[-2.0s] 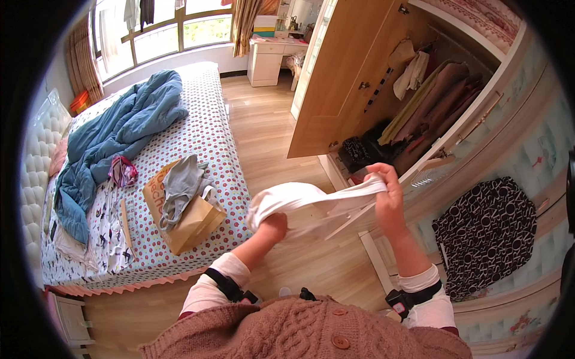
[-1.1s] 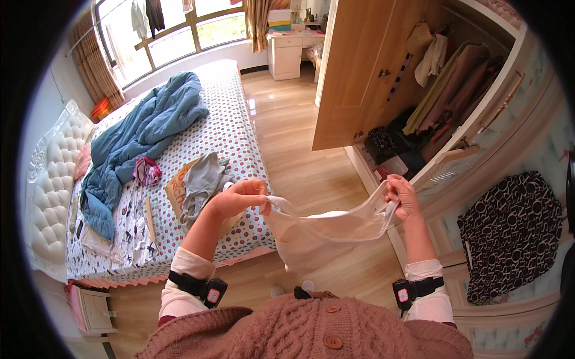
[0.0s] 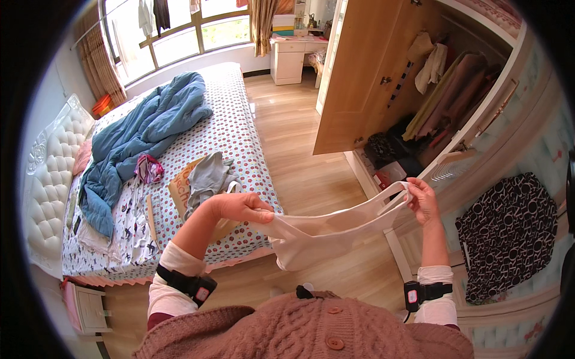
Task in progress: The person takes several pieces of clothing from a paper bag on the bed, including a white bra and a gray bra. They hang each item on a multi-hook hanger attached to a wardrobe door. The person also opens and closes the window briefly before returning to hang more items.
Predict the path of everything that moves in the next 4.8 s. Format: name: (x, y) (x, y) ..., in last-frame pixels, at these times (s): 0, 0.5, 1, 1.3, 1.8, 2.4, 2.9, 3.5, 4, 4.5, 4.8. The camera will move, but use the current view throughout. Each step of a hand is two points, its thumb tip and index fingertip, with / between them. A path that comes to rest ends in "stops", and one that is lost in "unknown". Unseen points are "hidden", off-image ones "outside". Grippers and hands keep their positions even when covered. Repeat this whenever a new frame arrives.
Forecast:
white bra: (328, 238) (325, 231) (318, 229) (314, 239) (307, 209) (323, 205) (305, 204) (323, 176) (328, 172) (333, 186) (340, 200)
left hand: (272, 218)/(264, 226) (260, 204)/(258, 191) (308, 202)/(308, 191) (333, 196)/(328, 191) (283, 224)/(278, 234) (290, 235)/(293, 239) (222, 174)/(229, 175) (291, 219)/(295, 227) (299, 211)/(301, 211) (268, 230)/(278, 233) (289, 218)/(288, 213)
right hand: (410, 183)/(409, 179) (407, 188)/(403, 183) (361, 203)/(355, 195) (328, 204)/(327, 200) (340, 166)/(338, 166) (357, 154)/(354, 154) (404, 153)/(402, 156) (364, 122)/(358, 125) (373, 128)/(365, 130) (412, 133)/(408, 134) (370, 161)/(368, 166)

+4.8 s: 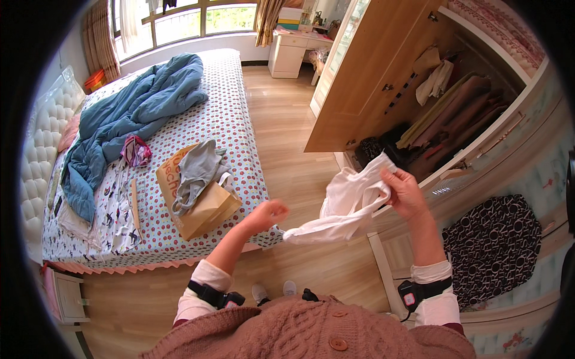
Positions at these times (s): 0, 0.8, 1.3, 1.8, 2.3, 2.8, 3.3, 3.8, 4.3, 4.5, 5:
white bra: (349, 205) (310, 245) (325, 246) (342, 231) (346, 237) (328, 234) (335, 228) (333, 233) (359, 227) (371, 226) (383, 244)
left hand: (288, 217)/(287, 212) (273, 192)/(274, 188) (297, 221)/(307, 219) (345, 223)/(351, 226) (307, 177)/(312, 191) (353, 204)/(360, 202) (344, 186)/(356, 192) (348, 187)/(359, 199) (362, 218)/(366, 186) (355, 225)/(362, 170) (369, 257)/(384, 238)
right hand: (383, 170)/(379, 174) (391, 232)/(386, 214) (417, 190)/(419, 182) (380, 194)/(375, 186) (442, 178)/(405, 180) (358, 191)/(354, 188) (360, 193)/(355, 185) (363, 196)/(356, 183) (380, 195)/(379, 191) (411, 174)/(402, 186) (415, 182)/(403, 199)

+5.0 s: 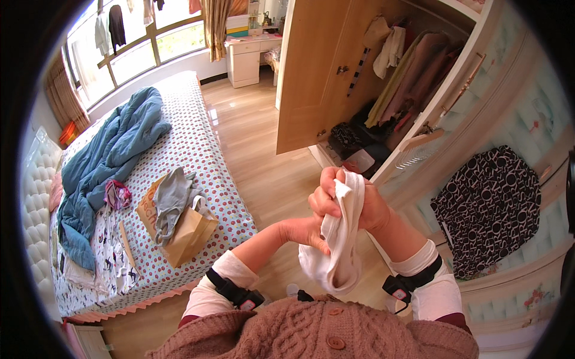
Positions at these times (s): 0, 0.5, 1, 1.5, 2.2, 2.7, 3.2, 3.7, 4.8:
white bra: (336, 241) (340, 231) (347, 234) (350, 252) (379, 253) (397, 275) (420, 270) (436, 255) (424, 214)
left hand: (329, 255)/(349, 229) (342, 237)/(343, 222) (337, 257)/(346, 237) (363, 244)/(366, 239) (395, 260)/(400, 241) (414, 274)/(422, 255) (441, 245)/(441, 237) (451, 230)/(450, 228) (442, 192)/(442, 188)
right hand: (347, 168)/(336, 190) (403, 158)/(399, 160) (389, 180)/(384, 189) (381, 209)/(379, 206) (403, 245)/(404, 241) (424, 259)/(421, 254) (452, 249)/(447, 245) (463, 240)/(455, 232) (451, 191)/(450, 186)

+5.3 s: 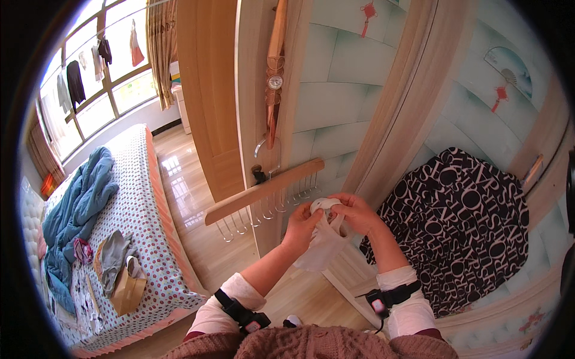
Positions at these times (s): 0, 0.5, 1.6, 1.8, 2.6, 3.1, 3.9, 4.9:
white bra: (321, 239) (324, 219) (322, 227) (323, 228) (308, 246) (317, 240) stops
left hand: (320, 210)/(319, 203) (315, 199)/(309, 187) (313, 210)/(314, 201) (313, 212)/(312, 203) (309, 224)/(310, 204) (316, 227)/(320, 211) (313, 231)/(314, 215) (313, 231)/(315, 222)
right hand: (333, 209)/(327, 199) (324, 186)/(318, 181) (325, 207)/(319, 198) (322, 205)/(318, 200) (317, 219)/(318, 215) (330, 224)/(322, 212) (326, 221)/(325, 217) (328, 227)/(324, 218)

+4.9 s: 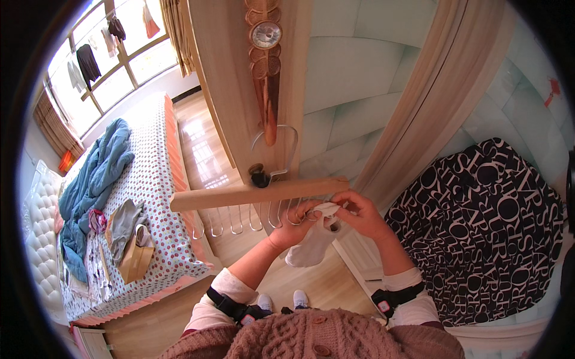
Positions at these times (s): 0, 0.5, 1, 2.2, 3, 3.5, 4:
white bra: (314, 239) (315, 241) (313, 233) (308, 225) (265, 254) stops
left hand: (318, 215)/(323, 204) (320, 219)/(323, 202) (321, 228)/(317, 195) (303, 237)/(296, 219) (165, 301)/(166, 296) (123, 270)/(122, 271) (120, 252)/(122, 254)
right hand: (336, 211)/(333, 200) (339, 212)/(330, 197) (335, 211)/(324, 188) (337, 225)/(339, 219) (207, 275)/(212, 272) (162, 265)/(168, 262) (148, 248)/(152, 245)

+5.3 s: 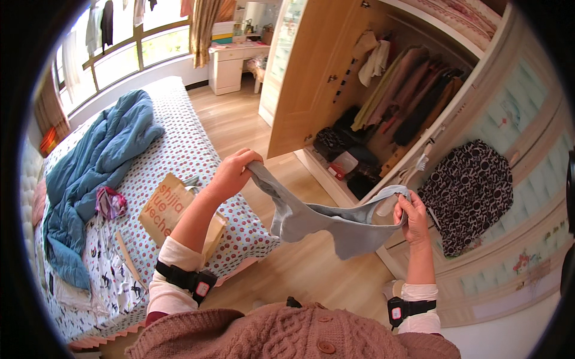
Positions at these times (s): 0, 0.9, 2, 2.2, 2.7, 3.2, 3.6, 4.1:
gray bra: (328, 223) (351, 253) (380, 268) (387, 255) (389, 255) (391, 263) (387, 264) (393, 268)
left hand: (250, 170)/(260, 164) (315, 205)/(317, 203) (355, 223)/(359, 215) (359, 230)/(368, 218) (359, 219)/(362, 213) (353, 234)/(357, 231) (400, 243)/(394, 244) (417, 254)/(416, 254)
right hand: (401, 196)/(399, 196) (409, 245)/(407, 242) (433, 254)/(433, 245) (432, 257)/(434, 245) (444, 244)/(447, 244) (439, 248)/(437, 252) (428, 248)/(425, 250) (425, 244)/(423, 246)

